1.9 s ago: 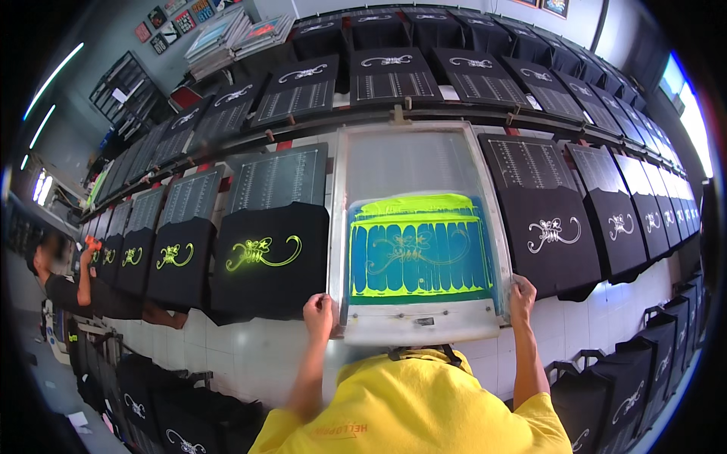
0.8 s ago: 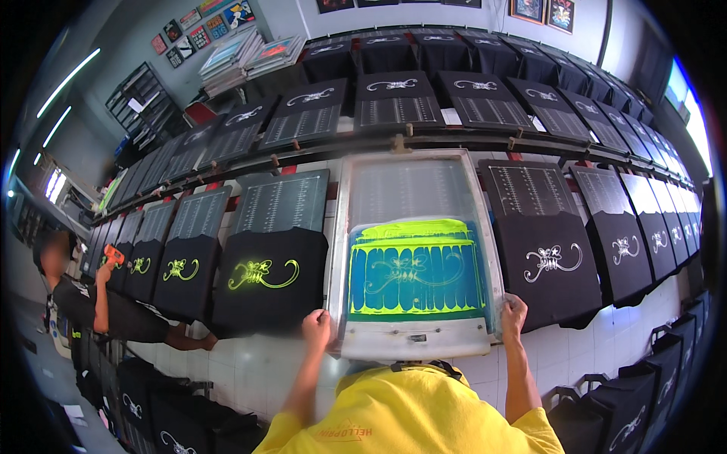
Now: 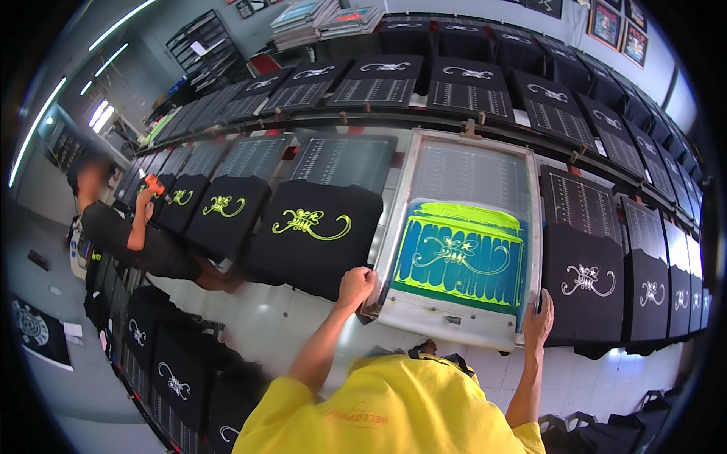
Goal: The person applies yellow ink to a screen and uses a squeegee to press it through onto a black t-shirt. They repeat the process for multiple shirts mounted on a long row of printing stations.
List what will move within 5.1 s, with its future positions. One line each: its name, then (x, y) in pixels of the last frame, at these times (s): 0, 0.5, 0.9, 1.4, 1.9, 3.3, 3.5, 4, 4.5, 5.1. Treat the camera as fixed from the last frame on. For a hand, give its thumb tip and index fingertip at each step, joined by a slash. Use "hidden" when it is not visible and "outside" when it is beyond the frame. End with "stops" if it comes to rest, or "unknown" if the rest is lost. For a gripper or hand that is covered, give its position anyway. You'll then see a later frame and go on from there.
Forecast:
squeegee with metal handle: (450, 319) (453, 316) (450, 301) (476, 228) (477, 223) (455, 317) stops
left hand: (374, 272)/(369, 276) (416, 348)/(414, 352) (446, 336)/(451, 344) (448, 333)/(444, 350) (447, 337)/(440, 357) (425, 352)/(419, 355) (371, 281)/(374, 283) (366, 282)/(361, 285) (368, 282)/(363, 284) (392, 323)/(408, 301)
right hand: (533, 304)/(543, 292) (482, 348)/(474, 319) (479, 321)/(479, 306) (494, 240)/(494, 226) (494, 235)/(494, 223) (496, 319)/(509, 303) (539, 315)/(546, 305) (536, 313)/(536, 306) (537, 313)/(538, 307) (512, 350)/(510, 321)

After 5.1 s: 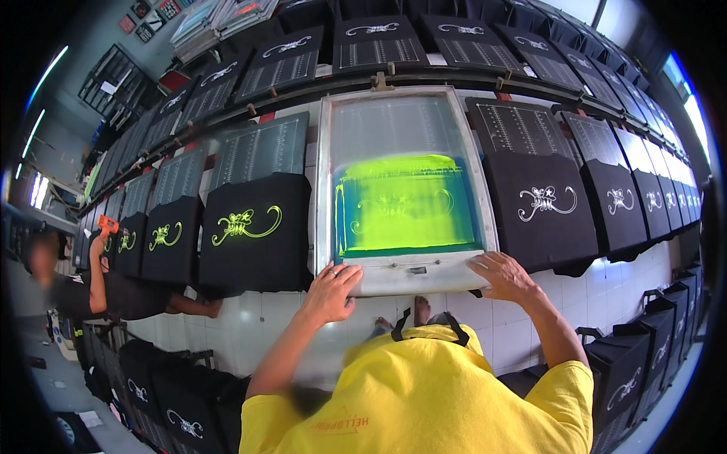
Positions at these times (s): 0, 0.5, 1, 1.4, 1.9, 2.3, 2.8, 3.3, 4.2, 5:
squeegee with metal handle: (415, 272) (411, 241) (412, 273) (407, 204) (406, 202) (411, 278) (407, 220) (403, 175) (408, 275) (402, 277)
left hand: (350, 299)/(359, 271) (341, 255)/(347, 246) (345, 283)/(353, 270) (344, 213)/(350, 204) (337, 210)/(345, 199) (342, 287)/(351, 275) (341, 228)/(349, 218) (336, 190)/(343, 182) (341, 293)/(350, 275) (305, 264)/(306, 265)
right hand: (484, 290)/(471, 261) (480, 241)/(477, 231) (479, 273)/(474, 261) (470, 211)/(466, 199) (472, 207)/(468, 194) (478, 284)/(473, 267) (472, 229)/(465, 213) (467, 176)/(461, 167) (458, 295)/(465, 266) (493, 255)/(493, 241)

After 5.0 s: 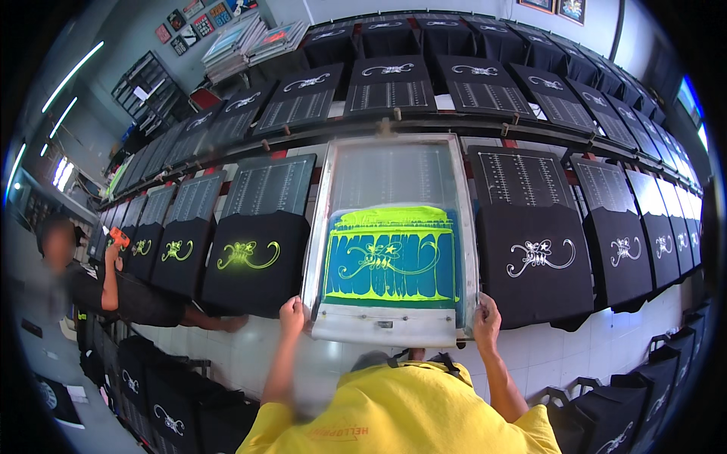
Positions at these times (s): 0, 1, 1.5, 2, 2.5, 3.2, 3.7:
metal-framed printing screen: (390, 232) (390, 230) (441, 227) (525, 237) (528, 232) stops
squeegee with metal handle: (385, 323) (384, 322) (437, 331) (533, 332) (536, 319) stops
left hand: (298, 299)/(299, 300) (298, 294)/(302, 292) (336, 302)/(338, 301) (443, 314)/(439, 313) (453, 303)/(447, 303) stops
right hand: (479, 309)/(481, 295) (481, 291)/(481, 282) (530, 290)/(530, 280) (594, 291)/(592, 284) (594, 281)/(593, 275) (592, 279)/(590, 273) (588, 279)/(586, 274)

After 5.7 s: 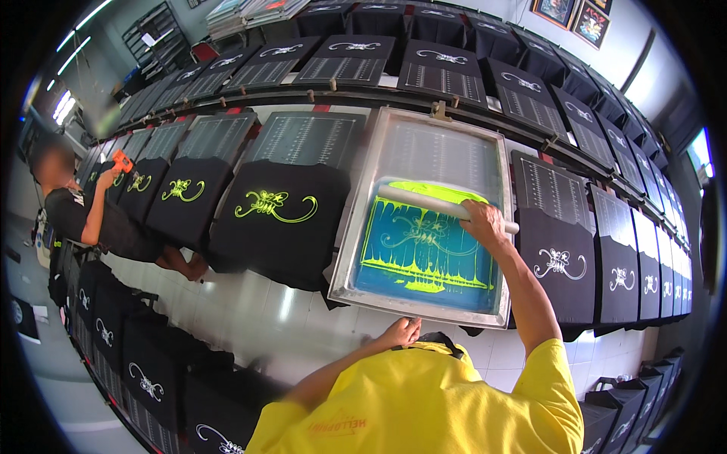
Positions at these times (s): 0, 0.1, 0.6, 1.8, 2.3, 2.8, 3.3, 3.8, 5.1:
squeegee with metal handle: (446, 208) (446, 202) (444, 228) (430, 300) (425, 299) (425, 301) (430, 301) (436, 273) (439, 238)
left hand: (420, 318)/(415, 336) (419, 319)/(413, 336) (418, 319)/(412, 335) (366, 294)/(372, 296) (334, 265)/(331, 269) (333, 265)/(329, 271) (351, 310)/(369, 287) (366, 267)/(376, 256) (369, 229)/(380, 221)
right hand: (463, 223)/(465, 209) (462, 218)/(463, 204) (462, 242)/(462, 230) (509, 292)/(516, 281) (505, 292)/(504, 283) (504, 293)/(504, 284) (478, 337)/(480, 306) (493, 291)/(494, 284) (493, 260)/(492, 248)

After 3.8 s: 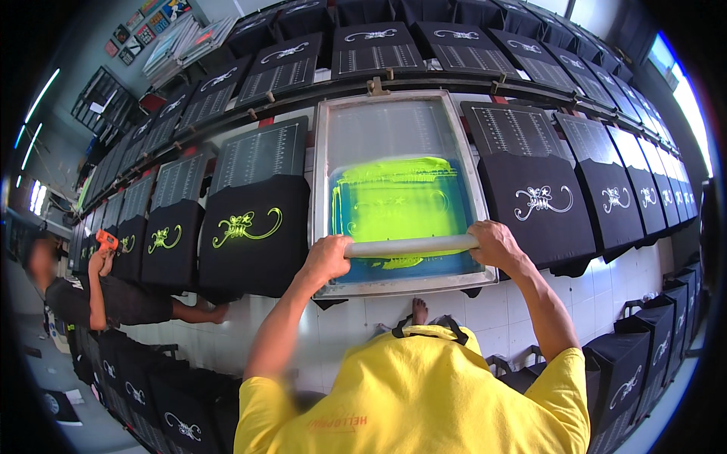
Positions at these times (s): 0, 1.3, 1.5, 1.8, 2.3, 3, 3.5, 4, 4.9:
squeegee with metal handle: (410, 245) (404, 210) (407, 261) (407, 274) (399, 195) (403, 265) (403, 282) stops
left hand: (342, 258)/(350, 245) (335, 221)/(343, 210) (339, 266)/(347, 257) (339, 286)/(348, 272) (337, 206)/(344, 198) (333, 275)/(342, 263) (342, 303)/(346, 280) (308, 266)/(306, 266) (305, 260)/(307, 263)
right hand: (476, 248)/(475, 240) (469, 216)/(463, 205) (474, 266)/(468, 251) (475, 278)/(468, 262) (461, 201)/(458, 191) (470, 269)/(465, 255) (451, 302)/(459, 270) (490, 256)/(491, 243) (488, 240)/(486, 234)

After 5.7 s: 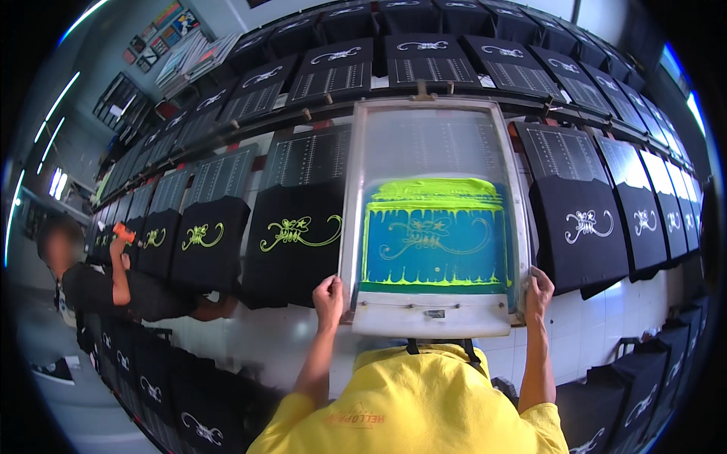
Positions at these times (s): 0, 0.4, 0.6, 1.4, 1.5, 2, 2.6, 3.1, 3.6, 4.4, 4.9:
metal-framed printing screen: (433, 209) (463, 211) (462, 211) (459, 202) (457, 202) (458, 201) (456, 207) (453, 208) (457, 206) (460, 205) (464, 204)
squeegee with metal handle: (432, 313) (465, 312) (464, 309) (462, 297) (460, 297) (458, 297) (462, 296) (459, 287) (472, 240) (466, 202) (472, 289)
left hand: (337, 278)/(337, 280) (373, 280)/(370, 278) (374, 281)/(370, 278) (371, 270)/(369, 269) (370, 270)/(368, 268) (369, 270)/(366, 270) (376, 269)/(372, 269) (462, 326)/(461, 334) (466, 310)/(470, 323) (464, 314)/(459, 333) (468, 317)/(464, 331)
right hand: (531, 276)/(530, 267) (551, 274)/(550, 266) (549, 270)/(548, 262) (545, 258)/(542, 252) (544, 259)/(542, 252) (542, 259)/(539, 253) (537, 265)/(538, 250) (498, 300)/(486, 281) (492, 247)/(492, 234) (487, 208)/(485, 200) (493, 301)/(488, 285)

